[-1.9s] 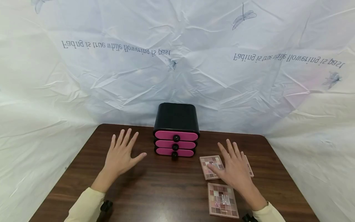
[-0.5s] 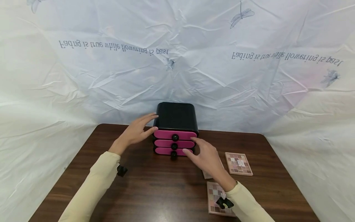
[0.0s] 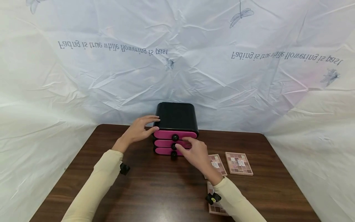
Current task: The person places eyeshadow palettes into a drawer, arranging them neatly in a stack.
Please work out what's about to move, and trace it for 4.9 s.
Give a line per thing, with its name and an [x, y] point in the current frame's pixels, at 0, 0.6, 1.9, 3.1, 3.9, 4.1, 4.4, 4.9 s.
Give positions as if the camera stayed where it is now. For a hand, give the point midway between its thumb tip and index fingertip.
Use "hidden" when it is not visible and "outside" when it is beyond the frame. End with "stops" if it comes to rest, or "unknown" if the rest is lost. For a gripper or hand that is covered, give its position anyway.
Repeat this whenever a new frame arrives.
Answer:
pink drawer with black knob: [175, 135] [174, 134] [175, 140] [175, 144] [175, 150] stops
right hand: [179, 143] [174, 140] [174, 152] [174, 161] [174, 174] [173, 176] [172, 178] [177, 180]

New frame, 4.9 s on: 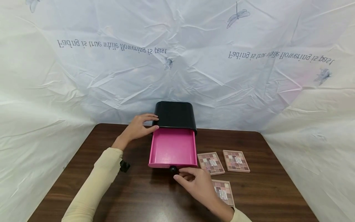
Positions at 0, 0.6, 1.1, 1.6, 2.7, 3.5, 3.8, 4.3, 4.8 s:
square eyeshadow palette: [220, 195] [220, 195] [220, 195] [220, 195] [220, 195] [219, 193] [219, 189] [220, 173] [218, 154]
right hand: [176, 176] [209, 173] [224, 179] [227, 187] [226, 196] [227, 194] [228, 191] [230, 175] [228, 157]

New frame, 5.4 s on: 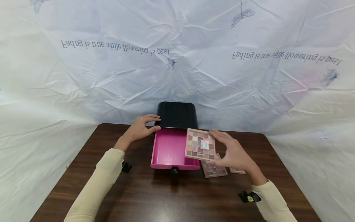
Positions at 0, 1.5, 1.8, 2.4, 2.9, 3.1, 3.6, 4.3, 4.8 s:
square eyeshadow palette: [200, 145] [170, 146] [169, 148] [171, 153] stops
right hand: [210, 147] [177, 147] [176, 148] [179, 146] [198, 144] [209, 144] [231, 148] [244, 157] [244, 160]

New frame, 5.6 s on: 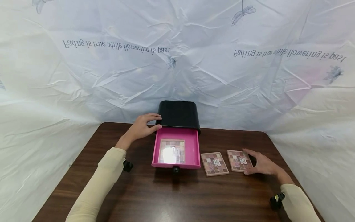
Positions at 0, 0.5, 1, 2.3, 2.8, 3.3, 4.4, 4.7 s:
square eyeshadow palette: [240, 161] [240, 161] [241, 160] [232, 145] [223, 141] [207, 142] [174, 145] [172, 146]
right hand: [246, 161] [246, 163] [247, 162] [241, 147] [231, 143] [214, 144] [181, 146] [178, 147]

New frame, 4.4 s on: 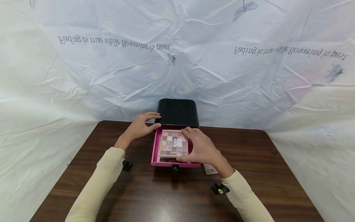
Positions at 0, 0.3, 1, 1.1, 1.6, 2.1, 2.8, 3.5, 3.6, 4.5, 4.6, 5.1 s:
square eyeshadow palette: [174, 144] [171, 145] [173, 152] stops
square eyeshadow palette: [213, 164] [213, 164] [213, 164] [213, 164] [213, 164] [213, 164] [213, 164] [214, 162] [214, 162] [215, 159] [216, 157] [219, 150]
right hand: [180, 145] [178, 146] [179, 145] [182, 143] [200, 140] [216, 146] [220, 158] [218, 163] [219, 163] [221, 160] [222, 158] [225, 151]

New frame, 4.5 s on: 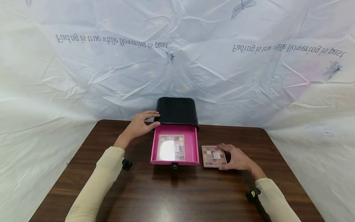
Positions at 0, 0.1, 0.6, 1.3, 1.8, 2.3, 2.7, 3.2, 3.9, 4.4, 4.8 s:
square eyeshadow palette: [214, 157] [215, 155] [217, 147] [212, 140] [192, 139] [177, 142] [173, 142] stops
right hand: [220, 157] [221, 156] [224, 149] [219, 143] [199, 141] [184, 144] [179, 143] [178, 143] [182, 141] [182, 155] [180, 173]

